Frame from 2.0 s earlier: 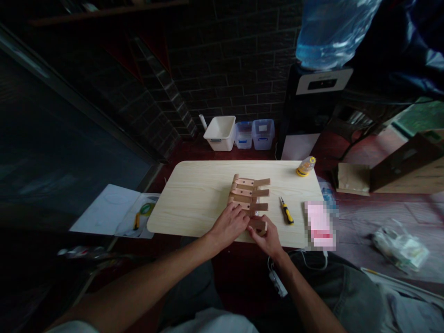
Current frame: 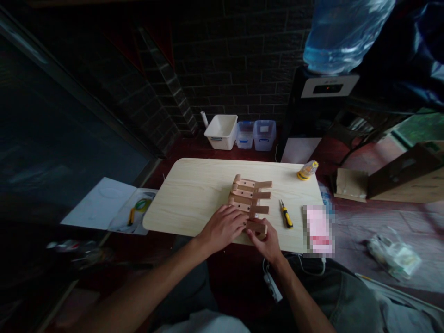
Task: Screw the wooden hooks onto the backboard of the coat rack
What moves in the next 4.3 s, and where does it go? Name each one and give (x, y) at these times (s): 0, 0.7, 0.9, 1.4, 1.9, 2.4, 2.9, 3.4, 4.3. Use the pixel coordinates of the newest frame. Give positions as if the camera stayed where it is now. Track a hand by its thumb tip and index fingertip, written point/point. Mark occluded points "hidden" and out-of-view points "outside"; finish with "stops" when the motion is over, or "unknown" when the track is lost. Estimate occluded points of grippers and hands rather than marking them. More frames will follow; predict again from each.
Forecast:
yellow and black screwdriver: (287, 216) (287, 216) (287, 216) (287, 216) (286, 216) (281, 218) (255, 221) (254, 222) (248, 221)
left hand: (244, 228)/(248, 222) (225, 226)/(224, 214) (223, 226)/(224, 215) (228, 247)/(229, 238) (242, 231)/(242, 222) (242, 231)/(245, 224) stops
right hand: (250, 232)/(252, 223) (254, 242)/(264, 225) (247, 242)/(260, 223) (281, 230)/(292, 220) (282, 223)/(284, 227) (272, 228)/(273, 223) (240, 228)/(241, 227) (241, 230)/(242, 229) (238, 234)/(237, 228)

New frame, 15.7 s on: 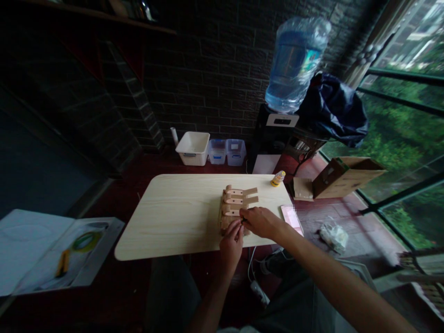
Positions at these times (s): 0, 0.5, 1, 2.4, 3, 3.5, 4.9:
yellow and black screwdriver: (244, 220) (244, 222) (242, 223) (246, 223) (247, 223) (244, 221) (274, 226)
right hand: (245, 223)/(243, 219) (245, 224)/(244, 221) (243, 224)/(242, 221) (245, 225)/(244, 220) (245, 224)/(247, 220) (247, 224)/(243, 220) (281, 230)/(267, 226)

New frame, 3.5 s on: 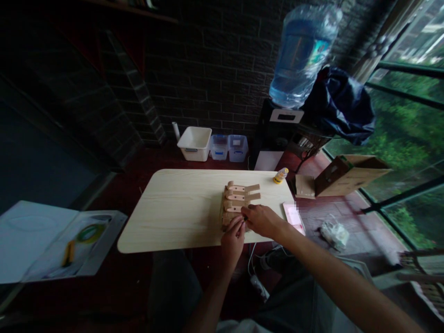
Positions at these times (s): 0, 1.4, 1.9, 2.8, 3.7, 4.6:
yellow and black screwdriver: (246, 218) (276, 224) (280, 234) (270, 213) (273, 211) (255, 219)
right hand: (249, 221)/(245, 217) (284, 228)/(269, 224) (284, 236)/(276, 234) (272, 212)/(270, 212) (275, 210)/(272, 209) (251, 224)/(248, 220)

